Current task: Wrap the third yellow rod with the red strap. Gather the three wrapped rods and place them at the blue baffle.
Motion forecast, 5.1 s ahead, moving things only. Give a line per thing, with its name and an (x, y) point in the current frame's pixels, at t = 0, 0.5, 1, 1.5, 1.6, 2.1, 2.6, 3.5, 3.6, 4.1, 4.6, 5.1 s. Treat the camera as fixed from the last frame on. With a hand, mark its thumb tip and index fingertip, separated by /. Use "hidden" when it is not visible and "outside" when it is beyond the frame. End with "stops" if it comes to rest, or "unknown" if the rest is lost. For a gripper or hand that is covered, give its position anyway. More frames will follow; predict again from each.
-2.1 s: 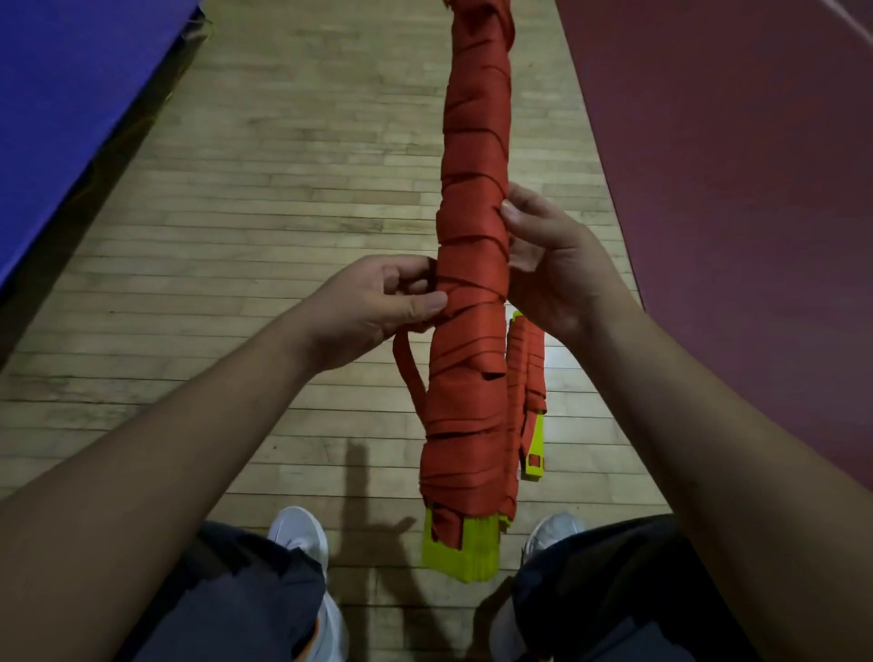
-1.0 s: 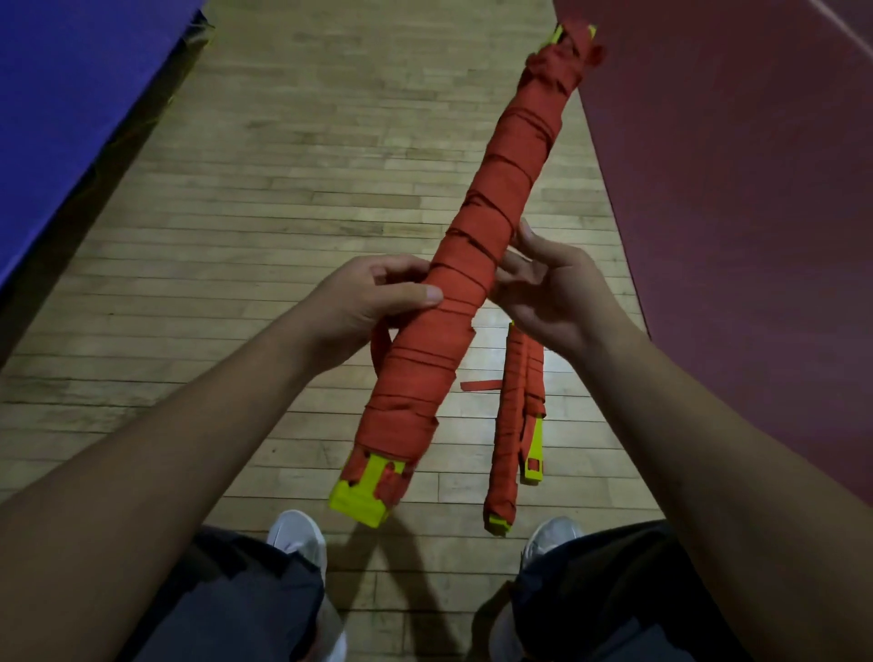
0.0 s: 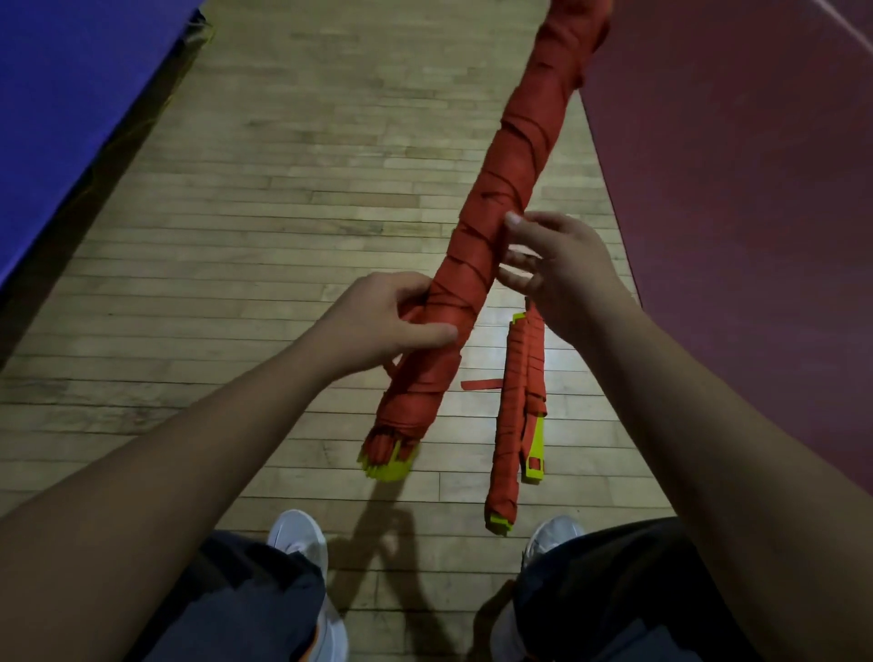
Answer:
yellow rod bundle wrapped in red strap: (484, 225) (502, 235) (505, 215) (487, 215) (496, 229) (504, 229) (504, 213) (508, 219) (509, 229) (510, 278) (484, 367) (474, 378)
left hand: (454, 331)/(450, 310) (466, 321)/(477, 309) (479, 330)/(452, 311) (466, 328)/(471, 303) (476, 334)/(489, 302) (462, 340)/(461, 339) (493, 367)/(464, 322) (457, 356)/(472, 341) (454, 349)/(471, 347) (494, 371)/(490, 343) (477, 420)/(479, 405) (462, 434)/(463, 415)
right hand: (503, 219)/(502, 222) (525, 201)/(486, 202) (495, 215)/(488, 218) (527, 207)/(520, 195) (521, 210)/(500, 203) (515, 210)/(497, 205) (492, 226)/(492, 218) (512, 216)/(485, 226) (504, 231)/(493, 241) (517, 263)/(520, 278) (536, 374)/(539, 381) (528, 410)/(542, 414)

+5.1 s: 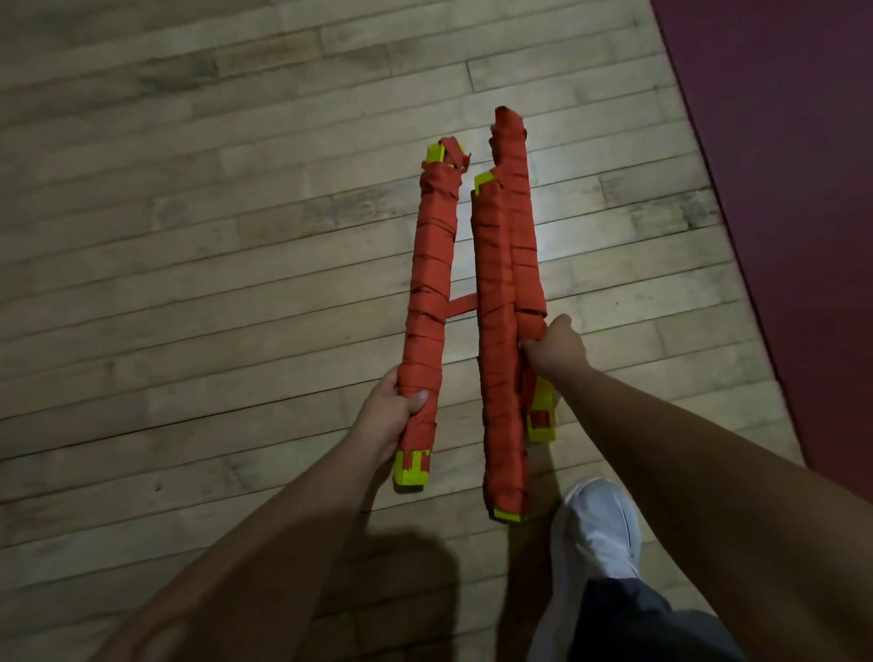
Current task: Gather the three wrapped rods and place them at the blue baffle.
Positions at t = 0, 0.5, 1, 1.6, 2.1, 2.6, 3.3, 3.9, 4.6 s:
yellow rod bundle wrapped in red strap: (428, 307) (428, 304) (410, 309) (412, 316) (408, 329) (411, 337) (416, 338) (383, 282) hidden
yellow rod bundle wrapped in red strap: (498, 341) (498, 341) (493, 347) (446, 357) (445, 361) (444, 363) (446, 359) (423, 315) outside
thin yellow rod bundle wrapped in red strap: (525, 273) (547, 289) (544, 281) (544, 281) (519, 320) (476, 351) (467, 355) (445, 298) hidden
left hand: (428, 401)/(423, 370) (428, 391)/(419, 363) (403, 402)/(399, 374) (418, 407)/(409, 378) (409, 420)/(403, 386) (412, 439)/(405, 419) (427, 428)/(414, 410) (398, 381)/(392, 353) unknown
right hand: (523, 338)/(546, 335) (546, 358)/(573, 347) (483, 345)/(512, 330) (458, 353)/(464, 349) (507, 382)/(516, 378) (465, 423)/(473, 406) (454, 430)/(463, 404) (433, 380)/(439, 351) outside

